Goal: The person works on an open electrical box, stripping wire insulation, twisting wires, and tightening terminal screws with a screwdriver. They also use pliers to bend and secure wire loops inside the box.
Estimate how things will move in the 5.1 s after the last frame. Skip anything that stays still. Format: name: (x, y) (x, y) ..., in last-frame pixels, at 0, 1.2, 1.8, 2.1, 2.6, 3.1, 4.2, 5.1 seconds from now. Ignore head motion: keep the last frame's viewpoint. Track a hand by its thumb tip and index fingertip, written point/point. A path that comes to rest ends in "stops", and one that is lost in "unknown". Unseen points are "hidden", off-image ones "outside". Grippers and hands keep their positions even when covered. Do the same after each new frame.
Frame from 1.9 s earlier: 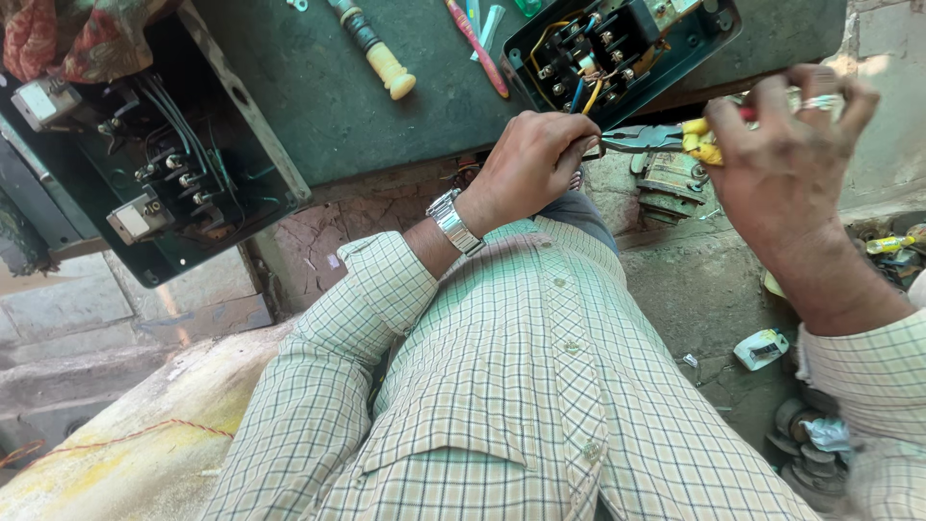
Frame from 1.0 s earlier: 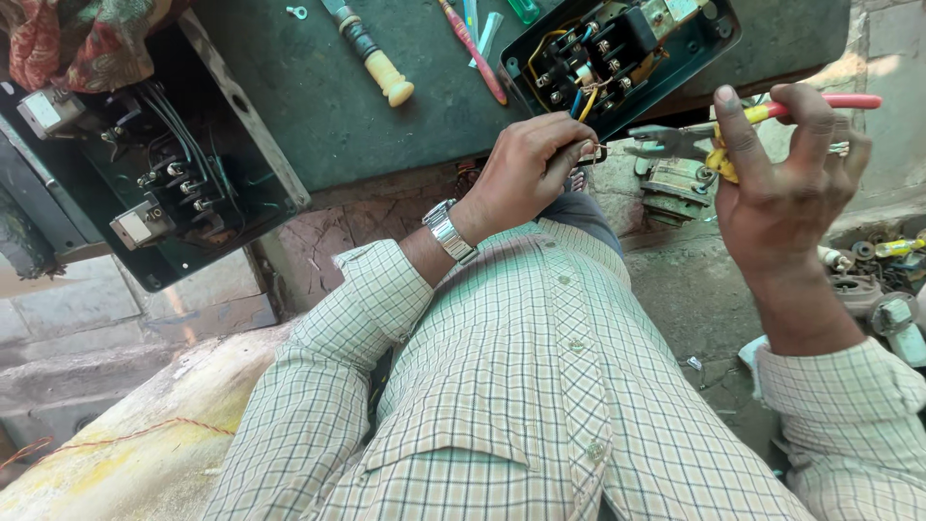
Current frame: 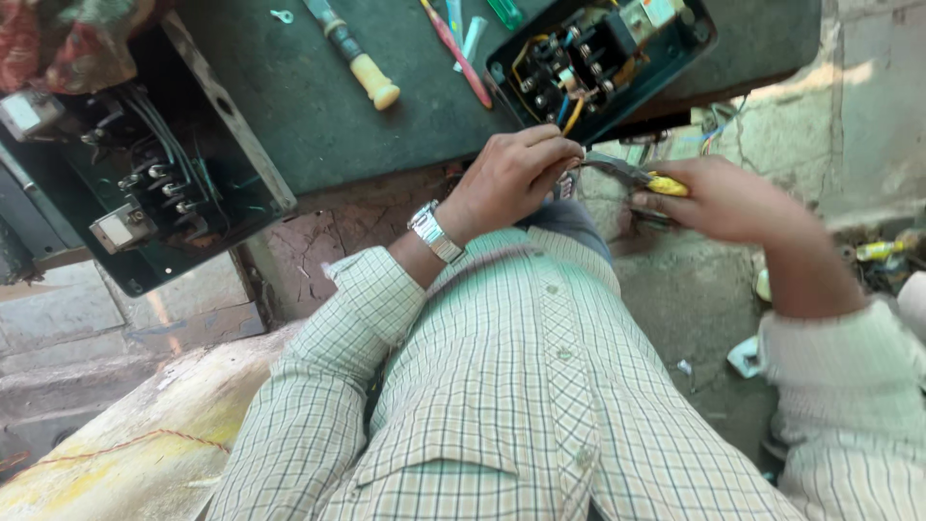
pliers with red and yellow handles: (651, 181) (663, 145) (656, 151) (644, 151) (667, 181) (610, 189) (624, 196) (668, 176)
short red wire: (579, 156) (578, 146) (581, 141) (575, 128) (576, 120) (577, 123) (579, 137) hidden
left hand: (576, 160)/(577, 149) (574, 150)/(573, 144) (573, 148)/(575, 140) (573, 143)/(573, 135) (570, 135)/(574, 123) (566, 133)/(576, 116) (571, 145)/(581, 128) (570, 149)/(585, 123)
right hand: (645, 193)/(655, 181) (677, 135)/(686, 108) (677, 144)/(685, 127) (669, 151)/(680, 145) (641, 190)/(645, 182) (600, 210)/(584, 211) (618, 212)/(622, 237) (653, 196)/(625, 176)

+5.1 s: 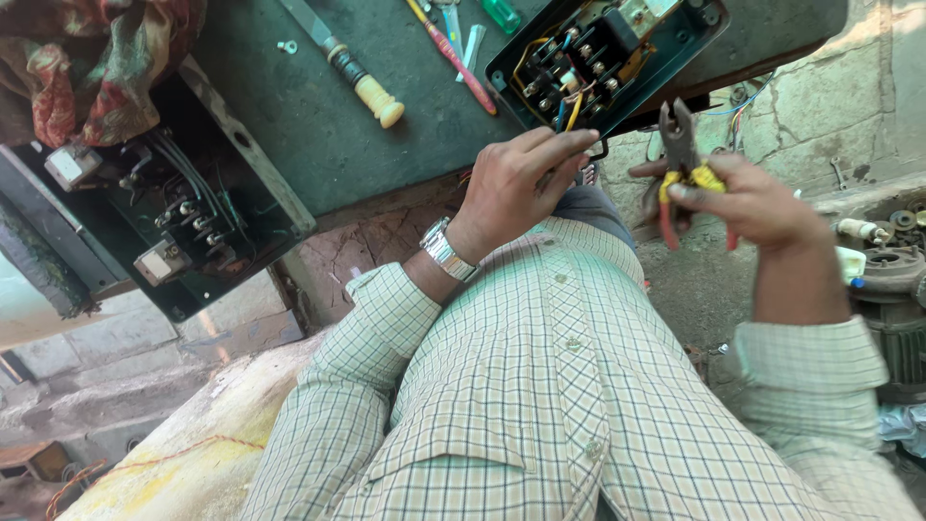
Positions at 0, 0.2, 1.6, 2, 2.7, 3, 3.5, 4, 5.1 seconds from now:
pliers with red and yellow handles: (687, 174) (670, 187) outside outside outside stops
short red wire: hidden hidden hidden (524, 146) (545, 138) (526, 138) (523, 135) (537, 128) hidden
left hand: (579, 160)/(592, 133) (581, 156)/(588, 134) (515, 142)/(503, 130) (535, 147)/(529, 139) (549, 143)/(545, 149) (532, 144)/(524, 148) (530, 144)/(531, 141) (546, 136)/(542, 139) (546, 119)/(541, 120)
right hand: (672, 196)/(642, 177) (657, 203)/(629, 184) outside (766, 24)/outside (561, 125)/(550, 111) (540, 132)/(530, 120) (533, 124)/(525, 108) (544, 114)/(526, 106) outside

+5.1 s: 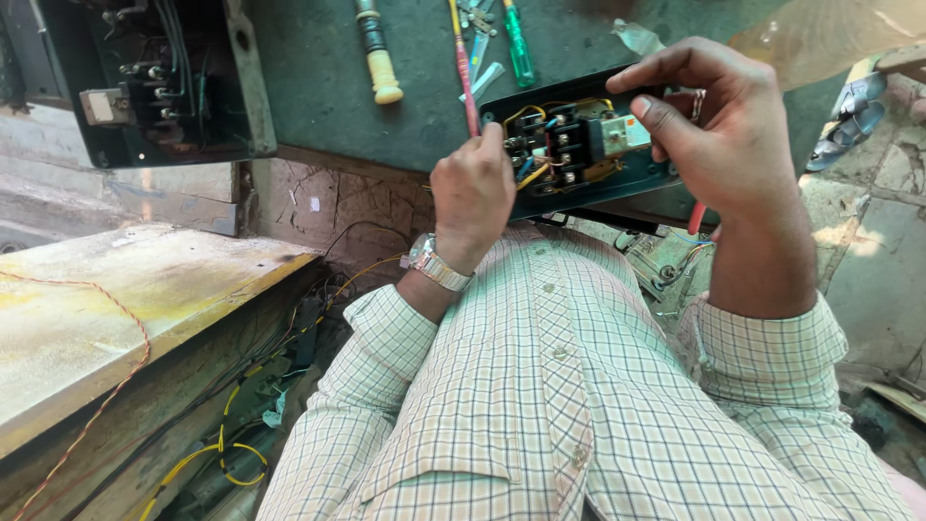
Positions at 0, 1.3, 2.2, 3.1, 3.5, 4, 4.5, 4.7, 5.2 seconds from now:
green-handled screwdriver: (515, 35) (522, 16) (538, 113) (549, 144) (555, 129) (562, 110) (570, 89) (547, 80) (512, 51)
left hand: (504, 147)/(498, 145) (511, 146)/(501, 132) (504, 141)/(500, 126) (514, 150)/(510, 130) (538, 145)/(537, 124) (540, 150)/(538, 122) (528, 148)/(525, 129) (526, 144)/(520, 125) (526, 137)/(511, 127)
right hand: (639, 101)/(633, 83) (525, 44)/outside (615, 112)/(628, 52) (579, 159)/(600, 117) (589, 152)/(601, 102) (589, 175)/(591, 132) (588, 118)/(600, 71) (567, 112)/(582, 49) (540, 63)/(538, 15)

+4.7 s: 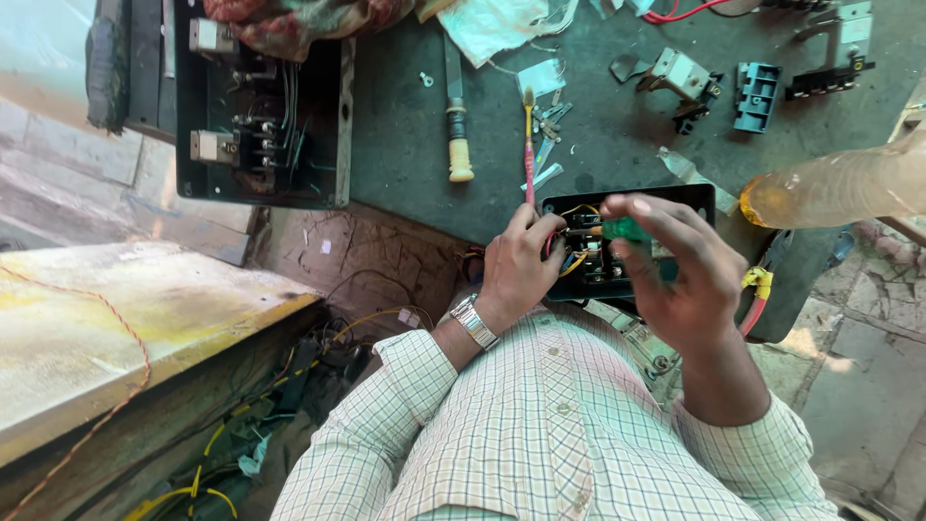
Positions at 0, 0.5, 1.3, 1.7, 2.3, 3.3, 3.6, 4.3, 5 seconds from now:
green-handled screwdriver: (618, 229) (594, 194) (581, 193) (587, 188) (593, 189) (578, 188) stops
left hand: (562, 242)/(559, 225) (563, 237)/(551, 225) (555, 235)/(548, 232) (554, 236)/(546, 239) (549, 240)/(546, 243) (549, 239)/(547, 233) (545, 238)/(546, 233) (541, 233)/(535, 235) (540, 239)/(542, 239)
right hand: (619, 242)/(644, 204) (598, 195)/(605, 164) (579, 193)/(574, 166) (585, 186)/(584, 158) (588, 190)/(588, 159) (581, 184)/(575, 157) (580, 182)/(578, 158) (577, 183)/(577, 161) (575, 186)/(574, 166)

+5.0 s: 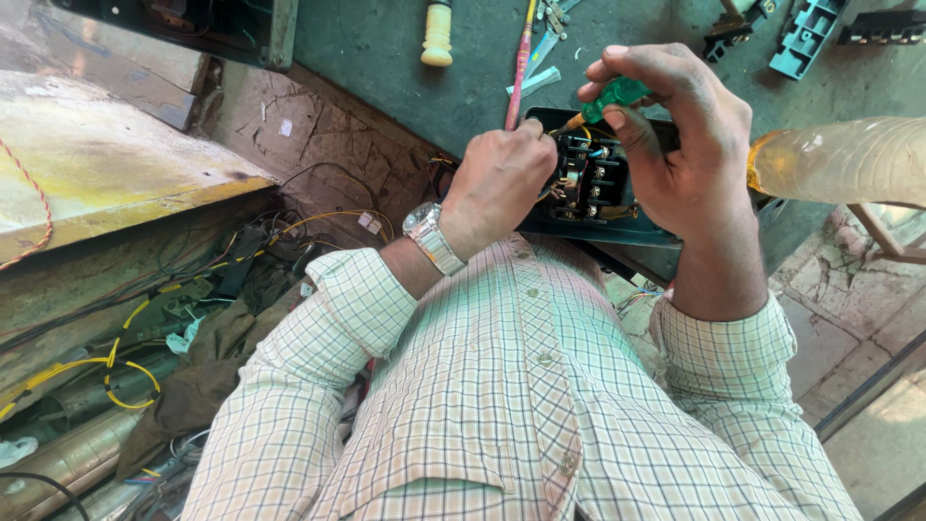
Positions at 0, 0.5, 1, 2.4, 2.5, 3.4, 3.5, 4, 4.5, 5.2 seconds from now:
green-handled screwdriver: (602, 103) (601, 103) (601, 102) (673, 96) (693, 95) (557, 125) (559, 124) (604, 117) (640, 143) (632, 148)
left hand: (531, 163)/(534, 164) (530, 152)/(530, 147) (524, 160)/(527, 158) (516, 154)/(519, 143) (517, 155)/(521, 143) (524, 150)/(518, 143) (524, 149)/(519, 143) (529, 140)/(524, 141) (525, 140)/(528, 143) (533, 147)/(531, 147)
right hand: (604, 95)/(616, 62) (596, 97)/(607, 66) (596, 96)/(608, 66) (690, 109)/(753, 33) (715, 119)/(805, 36) (536, 141)/(552, 116) (537, 141)/(554, 116) (583, 118)/(582, 95) (621, 131)/(622, 107) (616, 135)/(607, 110)

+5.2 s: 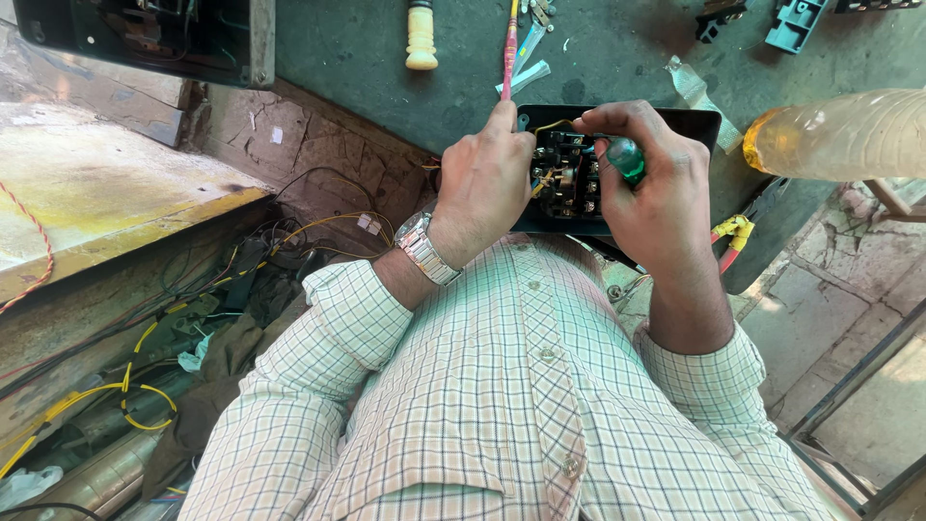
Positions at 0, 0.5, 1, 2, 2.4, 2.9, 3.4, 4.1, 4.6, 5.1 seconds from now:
green-handled screwdriver: (622, 156) (615, 152) (618, 151) (607, 149) (611, 146) (613, 150) (609, 146) (628, 107) (619, 77) (528, 50)
short red wire: hidden hidden hidden hidden hidden hidden hidden (519, 156) (535, 166) (532, 157)
right hand: (605, 143)/(593, 121) (600, 142)/(585, 118) (600, 140)/(585, 123) (591, 135)/(574, 117) (597, 141)/(578, 118) (605, 150)/(581, 120) (594, 141)/(574, 116) (612, 91)/(601, 73) (593, 69)/(586, 37) (560, 148)/(547, 130)

